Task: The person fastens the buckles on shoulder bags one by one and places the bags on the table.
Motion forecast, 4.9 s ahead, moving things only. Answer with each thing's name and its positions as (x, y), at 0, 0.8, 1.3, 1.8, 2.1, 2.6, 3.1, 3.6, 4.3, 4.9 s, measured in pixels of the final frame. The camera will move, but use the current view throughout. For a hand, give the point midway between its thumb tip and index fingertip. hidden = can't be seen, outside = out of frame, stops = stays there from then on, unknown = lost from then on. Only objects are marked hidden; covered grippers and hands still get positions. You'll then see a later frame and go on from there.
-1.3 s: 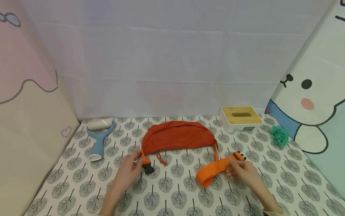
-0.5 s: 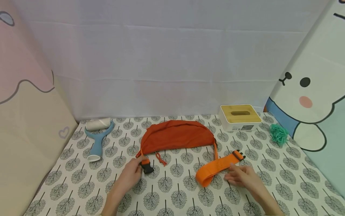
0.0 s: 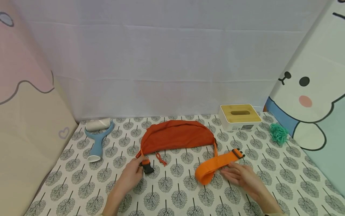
left hand: (144, 164) (146, 166) (147, 167) (148, 166) (149, 164) (150, 163) (150, 162) (149, 159) (148, 156) (146, 153)
right hand: (227, 164) (229, 156) (225, 154) (226, 152) (230, 151) (234, 145) (229, 147) (225, 142) stops

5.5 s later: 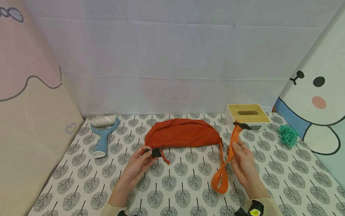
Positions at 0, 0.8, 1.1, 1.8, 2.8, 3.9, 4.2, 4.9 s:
right hand: (232, 141) (220, 143) (218, 144) (213, 140) (206, 140) (197, 148) (195, 152) (190, 157)

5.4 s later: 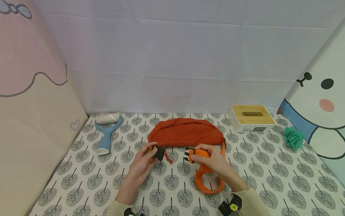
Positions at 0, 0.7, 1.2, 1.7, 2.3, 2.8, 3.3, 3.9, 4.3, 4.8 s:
right hand: (191, 156) (186, 154) (183, 154) (179, 152) (178, 153) (177, 152) (176, 152) stops

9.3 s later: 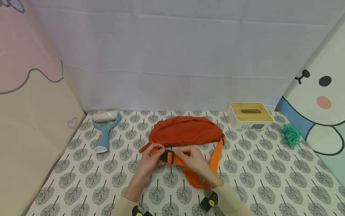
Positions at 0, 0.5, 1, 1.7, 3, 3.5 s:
left hand: (163, 148) (162, 149) (161, 148) (159, 147) (158, 159) (158, 160)
right hand: (172, 153) (175, 153) (168, 158) (168, 159) (166, 169) (166, 168)

